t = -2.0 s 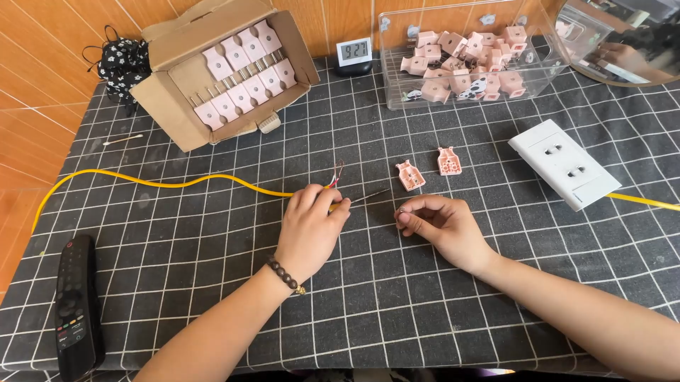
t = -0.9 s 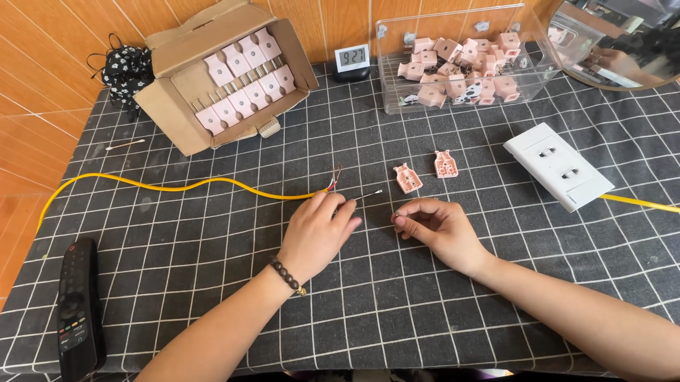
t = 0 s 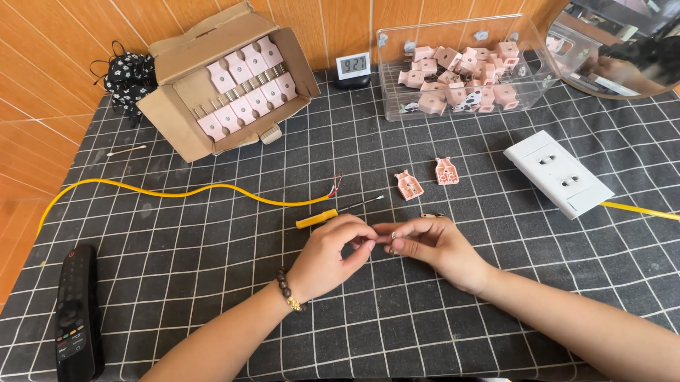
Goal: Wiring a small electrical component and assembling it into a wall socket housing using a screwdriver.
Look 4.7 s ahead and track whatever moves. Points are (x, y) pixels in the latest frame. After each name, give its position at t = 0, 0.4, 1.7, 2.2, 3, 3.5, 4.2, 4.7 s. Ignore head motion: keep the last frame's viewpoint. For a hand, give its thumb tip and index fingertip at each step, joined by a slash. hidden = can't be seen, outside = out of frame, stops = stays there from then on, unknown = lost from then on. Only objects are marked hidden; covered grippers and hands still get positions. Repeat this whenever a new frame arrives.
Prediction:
metal plug pin: (391, 243) (393, 246) (387, 243) (388, 244) (388, 245) (391, 241) (389, 244) (405, 225)
left hand: (370, 243)/(376, 237) (367, 237)/(374, 230) (380, 248)/(385, 241) (380, 248)/(384, 241) (379, 248)/(383, 244) (380, 248)/(384, 245) (380, 249)/(385, 244) (353, 228)/(367, 210)
right hand: (390, 241)/(385, 239) (394, 245)/(387, 244) (388, 246)/(384, 238) (388, 246)/(387, 239) (388, 247)/(390, 243) (391, 243)/(389, 240) (391, 242)/(388, 240) (405, 225)/(404, 221)

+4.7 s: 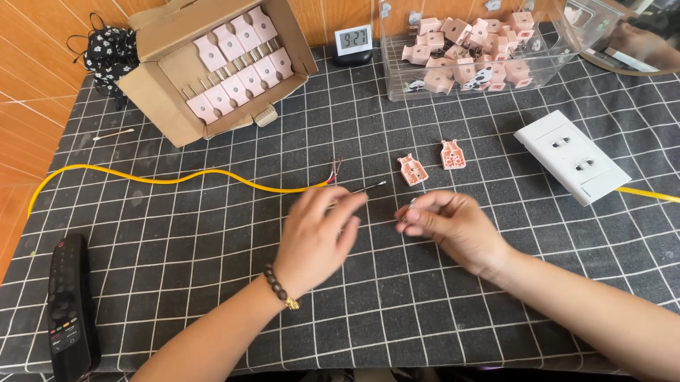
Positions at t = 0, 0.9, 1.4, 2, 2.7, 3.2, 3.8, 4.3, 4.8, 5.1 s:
yellow and blue screwdriver: (348, 194) (353, 203) (353, 208) (358, 208) (346, 200) (349, 207) stops
yellow cable with stripped ends: (178, 179) (178, 179) (178, 179) (178, 179) (178, 179) (176, 179) (202, 209) (206, 210) (208, 204) (208, 203)
metal plug pin: (407, 213) (429, 179) (423, 187) (425, 187) (423, 187) (418, 192) (407, 203) (407, 204) (405, 211) (404, 217)
left hand: (352, 216)/(367, 197) (345, 208)/(350, 200) (346, 209)/(350, 206) (343, 207)/(350, 193) (342, 206)/(347, 196) (340, 201)/(329, 193) (356, 230)/(378, 228) (370, 245)/(384, 254) (367, 243)/(376, 255) (364, 243)/(373, 255)
right hand: (408, 213)/(406, 209) (433, 179)/(434, 176) (426, 191)/(425, 187) (426, 191)/(425, 187) (422, 192)/(421, 188) (417, 199)/(416, 195) (406, 207)/(404, 203) (407, 205)/(402, 204) (406, 212)/(399, 208) (405, 221)/(400, 214)

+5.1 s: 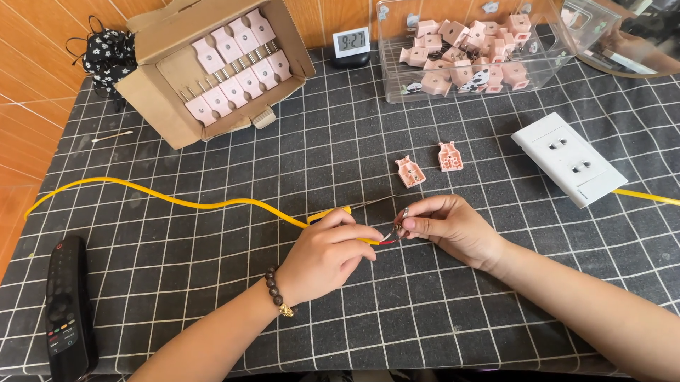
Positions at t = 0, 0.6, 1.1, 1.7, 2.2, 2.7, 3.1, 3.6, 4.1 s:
yellow and blue screwdriver: (347, 209) (347, 209) (347, 209) (346, 191) (339, 212) (342, 211) (343, 212) (341, 215) (343, 218)
yellow cable with stripped ends: (206, 206) (207, 205) (209, 217) stops
metal plug pin: (402, 220) (402, 224) (403, 221) (410, 201) (409, 202) stops
left hand: (362, 246)/(371, 258) (363, 245)/(371, 255) (368, 252)/(376, 264) (327, 199)/(337, 188) (331, 203)/(335, 205) (334, 213)/(342, 208) (329, 218)/(343, 225) (333, 216)/(339, 198) (336, 222)/(346, 212)
right hand: (403, 224)/(398, 217) (402, 227)/(398, 220) (403, 224)/(398, 220) (410, 201)/(406, 200) (408, 202)/(406, 200) stops

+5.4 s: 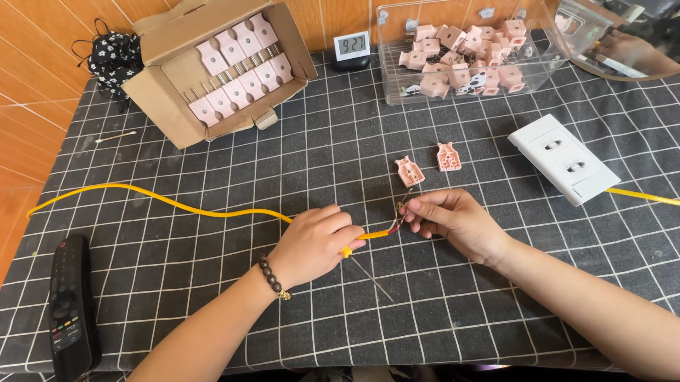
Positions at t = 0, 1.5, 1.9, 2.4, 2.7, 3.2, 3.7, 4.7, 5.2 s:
yellow and blue screwdriver: (346, 253) (340, 248) (341, 251) (344, 253) (345, 255) (344, 251) (344, 250) (345, 215) (351, 214)
metal plug pin: (404, 202) (397, 191) (398, 193) (400, 195) (402, 198) (398, 195) (398, 195) (404, 180) (406, 181)
metal plug pin: hidden (431, 204) (432, 188) (412, 204) (409, 211) (411, 210) (412, 209) (417, 195) (415, 197)
left hand: (360, 245)/(360, 235) (360, 238)/(359, 230) (362, 239)/(361, 232) (364, 243)/(364, 233) (365, 245)/(365, 237) (363, 244)/(365, 235) (363, 242)/(366, 231) (338, 210)/(342, 214) (343, 219)/(352, 208)
right hand: (412, 201)/(404, 213) (439, 207)/(437, 194) (431, 196)/(431, 190) (416, 207)/(413, 200) (410, 214)/(407, 208) (414, 206)/(407, 208) (416, 209)/(406, 205) (421, 198)/(415, 194) (417, 200)/(413, 196)

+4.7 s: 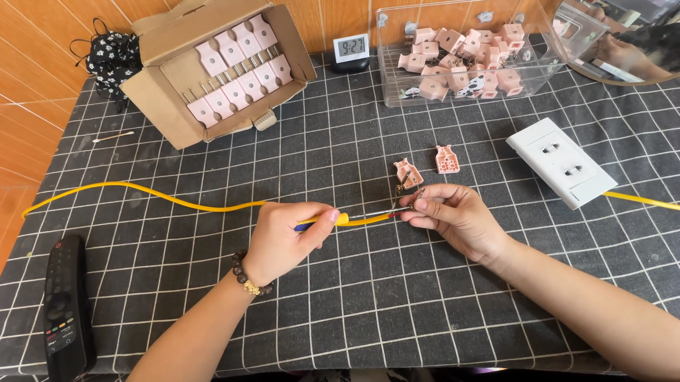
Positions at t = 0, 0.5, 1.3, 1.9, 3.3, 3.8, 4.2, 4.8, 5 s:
yellow and blue screwdriver: (343, 219) (348, 218) (349, 214) (347, 212) (323, 194) stops
yellow cable with stripped ends: (208, 209) (208, 206) (209, 205) (207, 207) (202, 217) (200, 217) (201, 216) (218, 225) (222, 218)
metal plug pin: (403, 184) (404, 184) (404, 187) (403, 189) (386, 183) (388, 187) (389, 191) (400, 161) (399, 157)
metal plug pin: (415, 198) (413, 200) (410, 202) (409, 200) (392, 190) (394, 193) (396, 196) (408, 167) (409, 165)
pink plug housing half: (446, 160) (446, 160) (446, 160) (446, 160) (444, 159) (441, 153) (453, 161) (458, 169) (449, 166)
left hand: (336, 214)/(340, 218) (341, 223)/(350, 211) (343, 222)/(351, 222) (343, 221)/(355, 219) (348, 232)/(360, 219) (350, 234)/(362, 221) (351, 234)/(363, 223) (375, 223)/(388, 210) (382, 216)/(394, 200)
right hand: (419, 202)/(413, 198) (415, 203)/(411, 199) (413, 204)/(410, 200) (411, 201)/(407, 199) (447, 175)/(458, 155) (445, 164)/(461, 141) (440, 176)/(459, 143) (455, 179)/(451, 167) (449, 176)/(453, 173)

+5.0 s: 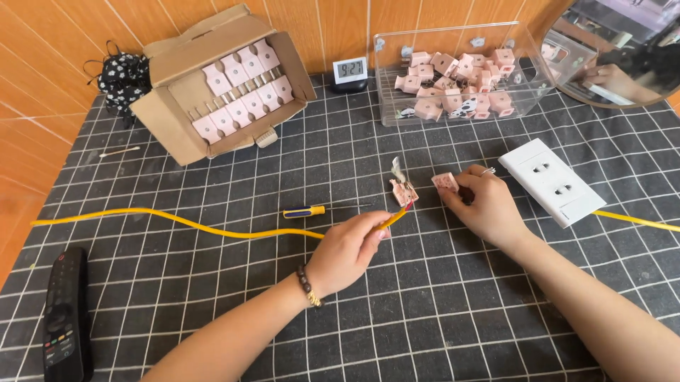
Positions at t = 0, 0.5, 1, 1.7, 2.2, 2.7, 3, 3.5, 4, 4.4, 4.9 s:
yellow cable with stripped ends: (225, 233) (235, 233) (229, 240) (230, 240) (230, 240) (232, 241) (233, 242) (236, 250) (228, 249) (223, 252) (222, 253)
pink plug housing half: (445, 184) (433, 198) (427, 208) (426, 208) (424, 207) (424, 211) (424, 211) (422, 211) (400, 234) (394, 248) (395, 251)
left hand: (380, 232)/(391, 217) (373, 239)/(396, 223) (372, 239)/(398, 229) (368, 238)/(393, 227) (368, 239)/(393, 228) (372, 242)/(396, 233) (372, 240)/(396, 232) (378, 253)/(401, 240) (388, 238)/(391, 217) (389, 238)/(394, 231) (389, 239)/(396, 232)
right hand: (446, 193)/(450, 191) (420, 208)/(415, 195) (418, 224)/(409, 210) (416, 218)/(411, 219) (414, 217)/(410, 221) (419, 211)/(413, 227) (419, 210)/(413, 226) (418, 204)/(404, 217) (389, 235)/(381, 244) (382, 251)/(376, 259) (379, 255)/(378, 264)

